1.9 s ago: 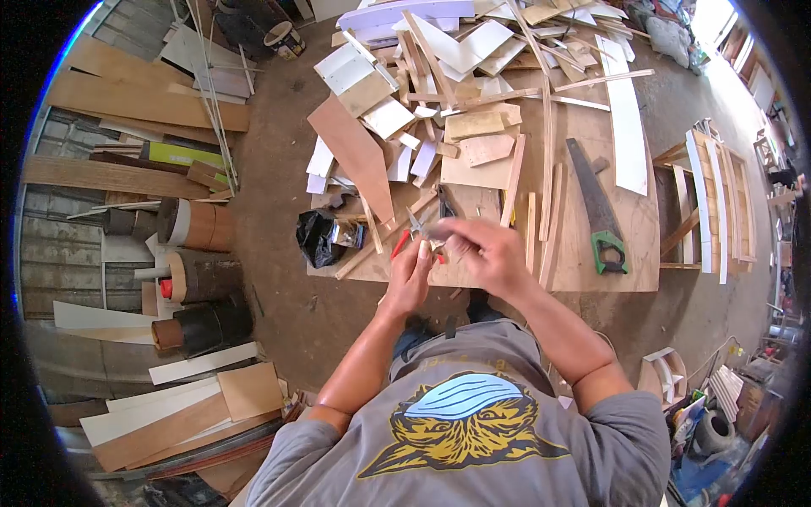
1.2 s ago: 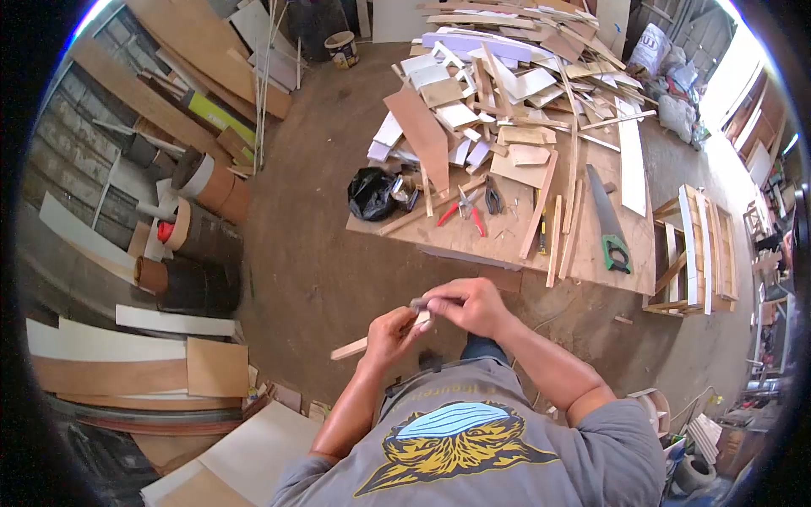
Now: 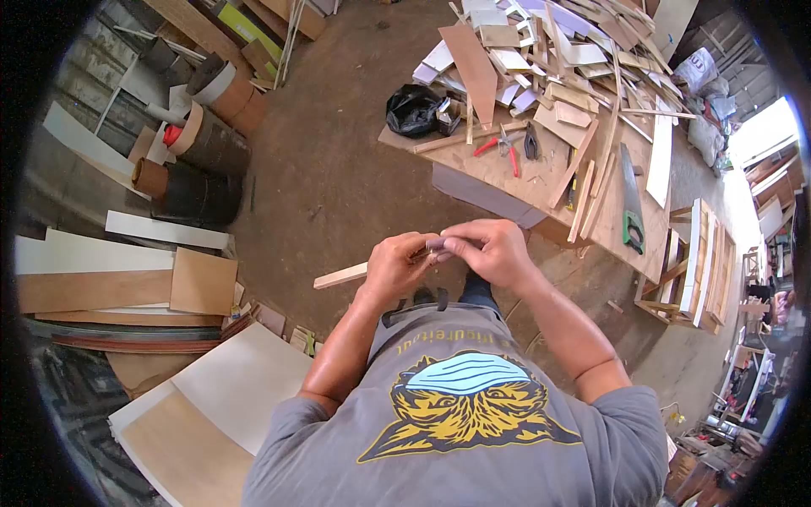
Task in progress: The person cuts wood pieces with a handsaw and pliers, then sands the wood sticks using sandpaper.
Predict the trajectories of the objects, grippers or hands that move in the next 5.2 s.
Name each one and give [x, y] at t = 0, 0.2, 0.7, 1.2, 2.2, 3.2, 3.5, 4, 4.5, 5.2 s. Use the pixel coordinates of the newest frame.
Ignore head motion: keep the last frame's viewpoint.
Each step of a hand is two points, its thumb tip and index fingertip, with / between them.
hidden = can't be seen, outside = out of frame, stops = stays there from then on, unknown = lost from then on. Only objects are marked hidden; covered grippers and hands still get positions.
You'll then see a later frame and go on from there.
light wooden stick: [370, 269] [366, 267] [460, 227] [585, 189] [598, 201] [381, 180] [349, 111] [348, 61] [341, 54] [365, 8]
folded brown sandpaper: [437, 243] [433, 240] [490, 212] [593, 207] [607, 184] [405, 173] [371, 109] [366, 64] [339, 65] [358, 16]
handsaw with green handle: [631, 203] [631, 203] [631, 203] [631, 203] [613, 187] [415, 140] [406, 92] [395, 61] [379, 51] [405, 8]
left hand: [440, 257]/[438, 240] [437, 260]/[433, 242] [480, 240]/[473, 226] [595, 194]/[585, 194] [617, 210]/[616, 197] [410, 171]/[402, 163] [373, 108]/[365, 106] [364, 57]/[361, 63] [348, 52]/[343, 59] [372, 5]/[365, 14]
right hand: [450, 242]/[447, 233] [447, 238]/[444, 232] [504, 218]/[505, 211] [605, 196]/[602, 194] [618, 179]/[612, 186] [468, 105]/[480, 75] [446, 81]/[455, 81] [426, 61]/[431, 71] [392, 61]/[391, 65] [405, 22]/[407, 25]

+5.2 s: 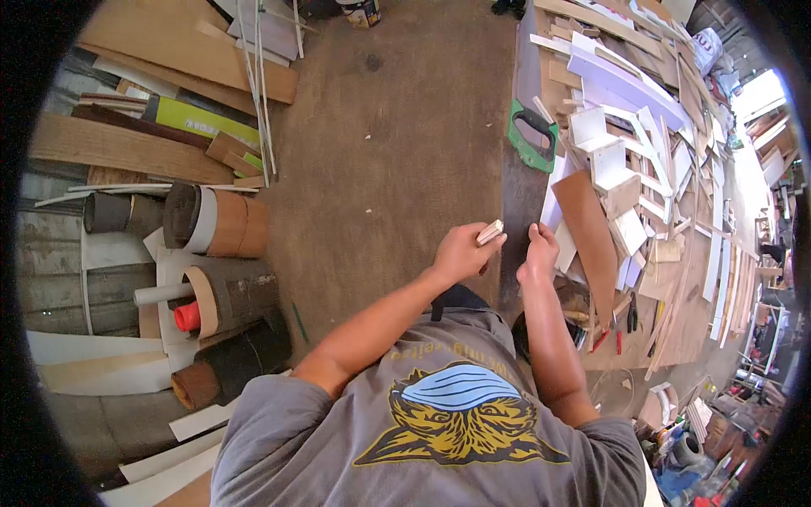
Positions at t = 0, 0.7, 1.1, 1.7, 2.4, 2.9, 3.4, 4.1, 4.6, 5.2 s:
light wooden stick: [487, 234] [501, 82] [519, 37] [556, 17] [477, 34] [354, 117] [351, 164] [360, 170] [347, 147] [415, 195]
folded brown sandpaper: [484, 265] [500, 101] hidden hidden hidden hidden hidden hidden hidden hidden
handsaw with green handle: [525, 186] [536, 61] [554, 26] [585, 16] outside hidden hidden hidden hidden hidden
left hand: [504, 237]/[490, 249] [515, 83]/[505, 92] [531, 37]/[524, 43] [564, 17]/[556, 22] [482, 31]/[479, 39] [358, 113]/[357, 122] [355, 159]/[353, 162] [364, 164]/[362, 168] [353, 141]/[353, 149] [430, 202]/[426, 211]
right hand: [532, 223]/[530, 220] [539, 94]/[537, 94] [556, 48]/[555, 48] [588, 27]/[590, 30] [486, 31]/[486, 32] [377, 96]/[379, 97] [382, 150]/[386, 151] [391, 158]/[393, 155] [356, 141]/[356, 141] [436, 205]/[434, 207]

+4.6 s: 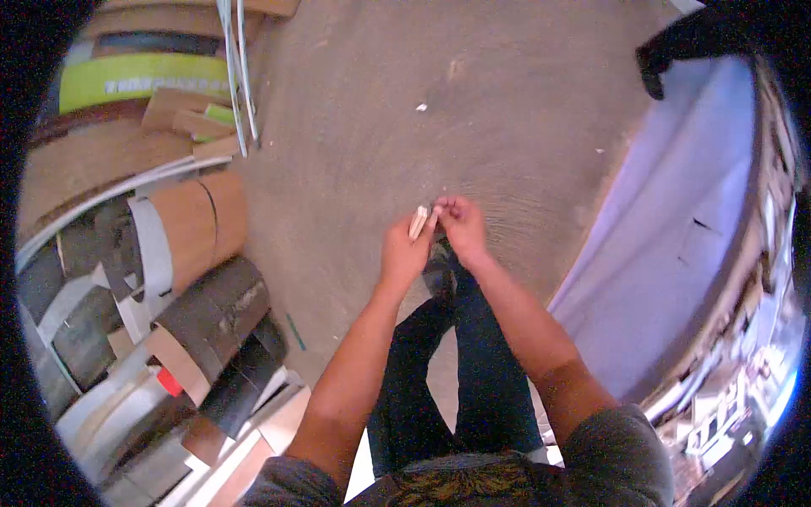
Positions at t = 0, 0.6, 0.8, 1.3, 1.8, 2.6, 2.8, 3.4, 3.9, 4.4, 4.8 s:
light wooden stick: [417, 224] outside outside [571, 499] outside outside outside outside outside outside outside
folded brown sandpaper: hidden hidden hidden [557, 506] outside outside outside outside outside outside outside
left hand: [433, 218]/[428, 228] outside outside [572, 502]/[563, 500] outside outside outside outside outside outside outside
right hand: [436, 208]/[434, 204] [555, 493]/[552, 491] outside/[562, 506] [585, 493]/[581, 490] [576, 503]/[578, 495] outside outside outside outside outside outside

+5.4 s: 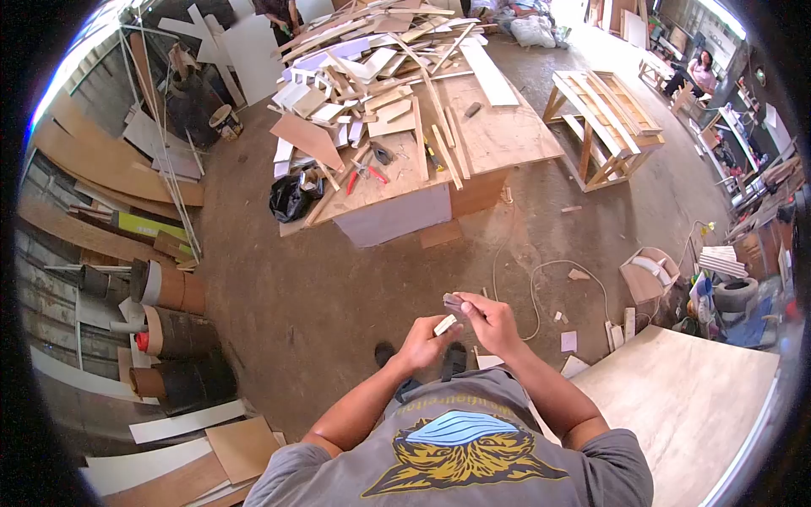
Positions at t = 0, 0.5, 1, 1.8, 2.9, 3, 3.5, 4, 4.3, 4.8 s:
light wooden stick: [444, 326] [438, 320] [437, 320] [440, 318] [427, 332] [428, 331] [426, 331] [440, 294] [453, 293] [470, 289]
folded brown sandpaper: [454, 303] [445, 300] [444, 300] [448, 300] [441, 279] [448, 269] [463, 258] [461, 268] [466, 272] [484, 271]
left hand: [459, 329]/[453, 334] [453, 324]/[448, 328] [452, 322]/[446, 328] [458, 320]/[452, 327] [421, 271]/[438, 303] [423, 270]/[440, 304] [433, 271]/[446, 303] [439, 287]/[450, 298] [450, 289]/[458, 298] [466, 288]/[472, 295]
right hand: [465, 307]/[457, 298] [457, 309]/[448, 298] [456, 305]/[449, 296] [460, 302]/[451, 291] [454, 281]/[449, 259] [455, 271]/[452, 253] [450, 264]/[454, 264] [468, 275]/[464, 258] [475, 279]/[471, 262] [492, 279]/[488, 262]

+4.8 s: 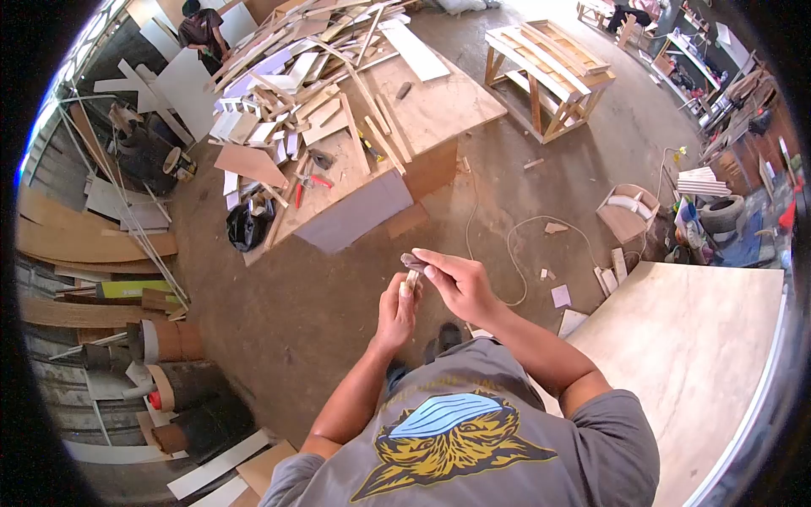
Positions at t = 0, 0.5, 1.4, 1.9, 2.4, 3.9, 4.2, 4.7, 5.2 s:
light wooden stick: [412, 281] [415, 279] [396, 340] [401, 308] [404, 310] [396, 304] [393, 307] [391, 309] [398, 307]
folded brown sandpaper: [414, 262] [427, 253] [417, 270] [413, 275] [413, 284] [393, 288] [393, 292] stops
left hand: [405, 283]/[418, 287] [404, 275]/[421, 286] [399, 271]/[419, 285] [399, 285]/[415, 297] [409, 306]/[412, 302] [399, 296]/[399, 307] [395, 301]/[398, 315] stops
right hand: [425, 269]/[417, 252] [436, 259]/[429, 243] [418, 270]/[430, 267] [424, 280]/[416, 262] [420, 286]/[407, 272] [401, 282]/[391, 275] [403, 288]/[391, 283] stops

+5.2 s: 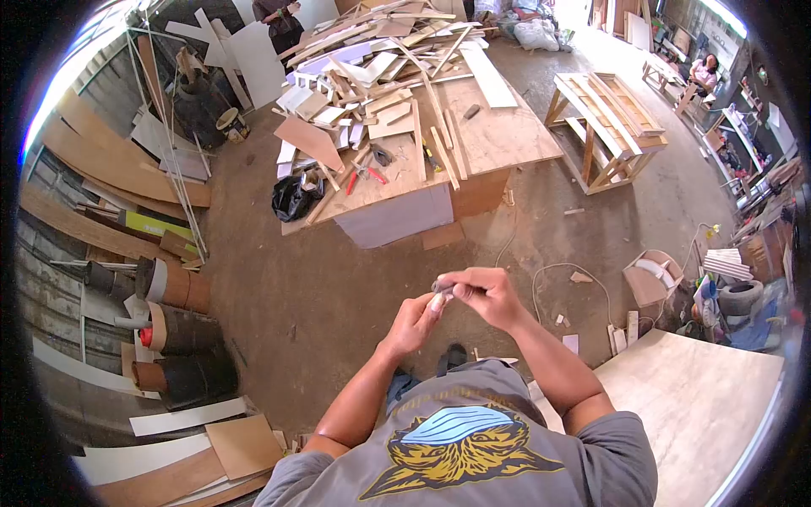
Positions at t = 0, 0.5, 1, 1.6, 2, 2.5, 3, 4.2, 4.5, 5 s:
light wooden stick: [437, 303] [432, 310] [384, 340] [310, 379] [306, 384] [311, 382] [306, 381] [314, 391] [310, 391] [302, 386]
folded brown sandpaper: [445, 288] [440, 285] [392, 319] [301, 375] [301, 380] [303, 376] [305, 368] [312, 380] [307, 382] [302, 373]
left hand: [440, 300]/[436, 316] [440, 309]/[436, 314] [393, 345]/[388, 342] [314, 381]/[319, 378] [308, 391]/[316, 383] [310, 386]/[321, 383] [305, 389]/[314, 386] [313, 398]/[325, 395] [309, 396]/[318, 395] [299, 392]/[315, 390]
right hand: [451, 289]/[443, 279] [444, 290]/[438, 277] [401, 320]/[394, 310] [306, 380]/[296, 369] [307, 381]/[297, 372] [311, 380]/[300, 370] [312, 369]/[304, 360] [320, 384]/[313, 374] [315, 385]/[308, 375] [310, 377]/[304, 368]

